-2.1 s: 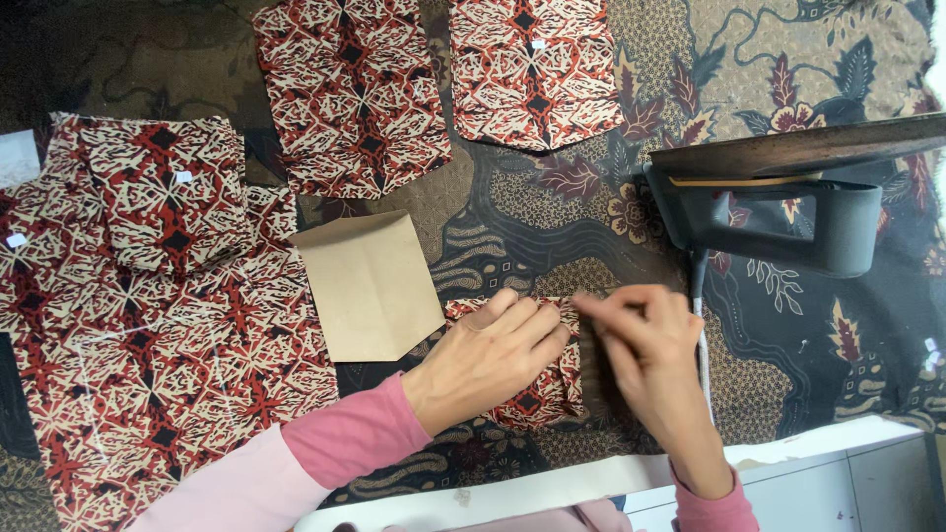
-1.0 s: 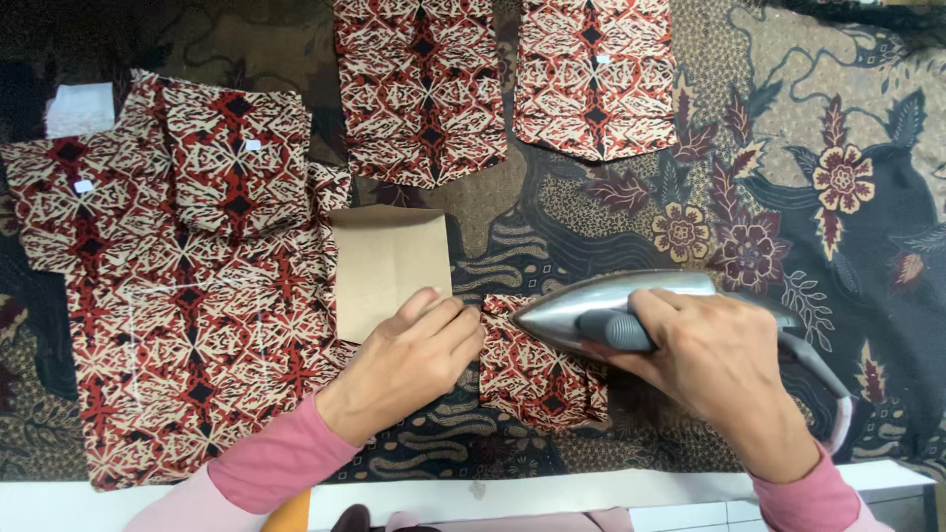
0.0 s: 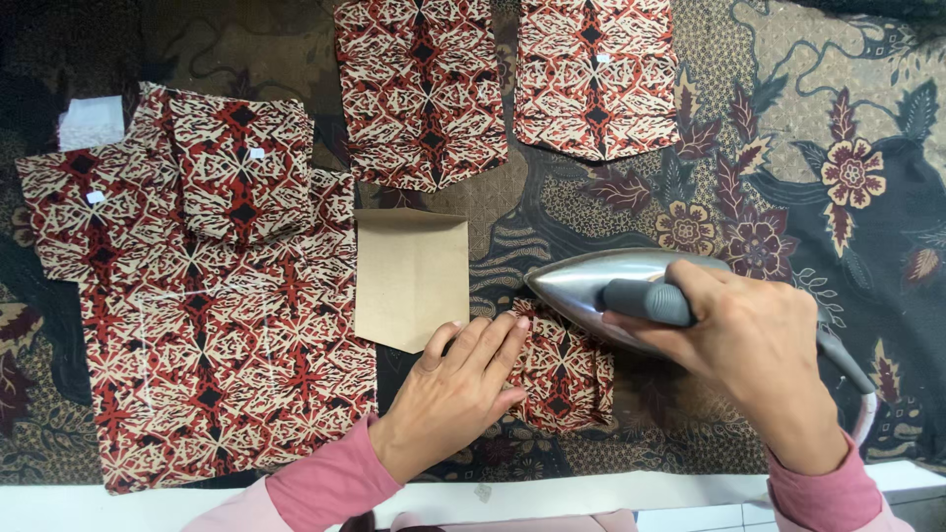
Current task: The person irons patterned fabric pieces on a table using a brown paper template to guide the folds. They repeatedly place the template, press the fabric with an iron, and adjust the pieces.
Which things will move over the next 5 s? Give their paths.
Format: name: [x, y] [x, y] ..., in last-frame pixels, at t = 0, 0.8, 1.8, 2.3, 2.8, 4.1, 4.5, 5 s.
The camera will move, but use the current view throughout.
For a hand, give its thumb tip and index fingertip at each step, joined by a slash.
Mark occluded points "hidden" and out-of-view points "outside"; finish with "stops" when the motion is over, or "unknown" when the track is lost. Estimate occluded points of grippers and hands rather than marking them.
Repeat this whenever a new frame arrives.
grey clothes iron: [650, 300] [616, 304] [841, 191] stops
brown paper pocket template: [412, 276] [412, 276] [412, 276] [412, 276] [455, 219] [481, 197] [481, 197] [476, 210]
small folded batik pocket: [559, 369] [570, 379] [548, 369] [490, 407] [390, 366] [220, 131] [228, 130] [221, 119]
left hand: [520, 395]/[520, 321] [541, 402]/[570, 368] [609, 338]/[643, 311] [456, 409]/[465, 402] [304, 356]/[309, 321] [161, 48]/[154, 48] [176, 73]/[136, 40] [307, 128]/[283, 38]
right hand: [619, 322]/[676, 300] [570, 336]/[607, 304] [584, 433]/[585, 416] [482, 226]/[503, 180] [476, 286]/[473, 261] [262, 124]/[283, 27] [280, 119]/[288, 30] [424, 282]/[469, 194]

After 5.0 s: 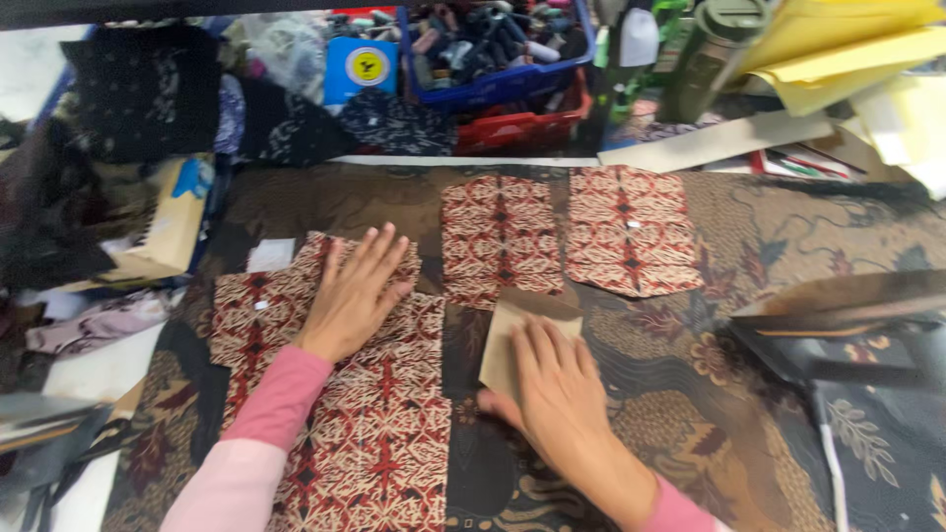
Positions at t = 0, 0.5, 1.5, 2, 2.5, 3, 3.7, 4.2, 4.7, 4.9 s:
brown paper pocket template: [528, 343] [594, 501] [692, 477] [769, 468] [771, 441] [571, 468] [582, 452] stops
small folded batik pocket: [367, 278] [379, 311] stops
red batik pocket piece: [631, 231] [624, 231] [597, 208] [584, 425] [593, 431] stops
left hand: [414, 285]/[408, 234] [627, 299]/[631, 282] [594, 266]/[609, 222] outside [651, 523]/[643, 426] [541, 457]/[541, 395] [554, 501]/[548, 412] [554, 523]/[547, 411] [553, 530]/[549, 420] [551, 528]/[548, 420]
right hand: [487, 400]/[522, 330] outside/[612, 500] outside/[720, 517] outside/[792, 506] [791, 529]/[797, 484] outside/[587, 461] [621, 466]/[613, 416] [622, 470]/[620, 417] [624, 485]/[624, 417] [630, 499]/[632, 407]

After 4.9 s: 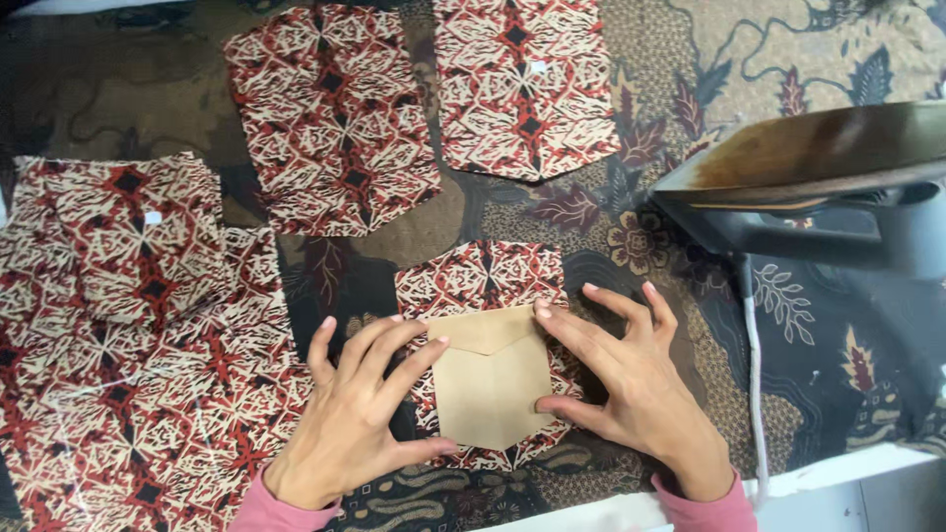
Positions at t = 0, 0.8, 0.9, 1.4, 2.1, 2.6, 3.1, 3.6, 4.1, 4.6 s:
right hand: [540, 409]/[544, 314] [542, 412]/[544, 310] [544, 412]/[544, 313] [548, 415]/[539, 339] [549, 418]/[542, 341] [554, 414]/[545, 337] [550, 416]/[541, 333] [552, 414]/[542, 335] [553, 420]/[548, 341] [552, 425]/[550, 342]

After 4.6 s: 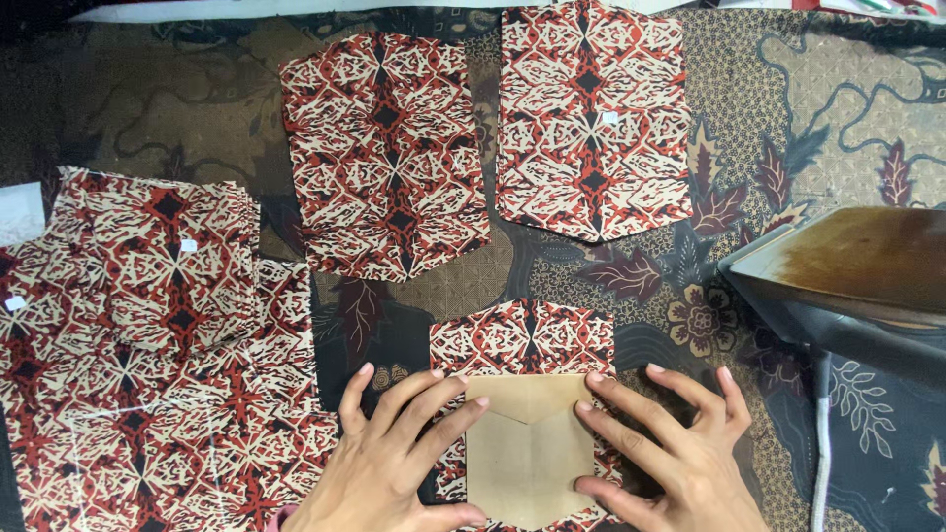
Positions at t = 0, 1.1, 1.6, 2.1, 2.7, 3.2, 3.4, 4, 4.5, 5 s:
grey clothes iron: [850, 288] [850, 288] [850, 288] [850, 288] [850, 288] [850, 288] [850, 288] [682, 347] [710, 344] outside
brown paper pocket template: [529, 448] [530, 445] [527, 434] [532, 415] [543, 396] [549, 401] stops
left hand: [481, 524]/[472, 403] [479, 521]/[478, 400] [486, 513]/[482, 391] [503, 452]/[533, 396] [519, 452]/[547, 343] [520, 446]/[555, 339] [521, 443]/[553, 335] [525, 445]/[544, 340] [529, 442]/[538, 337] [528, 439]/[536, 338]
right hand: [579, 493]/[586, 407] [580, 484]/[586, 402] [577, 468]/[576, 405] [577, 456]/[574, 403] [587, 342]/[584, 296] [599, 368]/[599, 345] [819, 383]/[937, 396] [635, 361]/[686, 329] [669, 351]/[720, 315] [894, 365]/[920, 341]

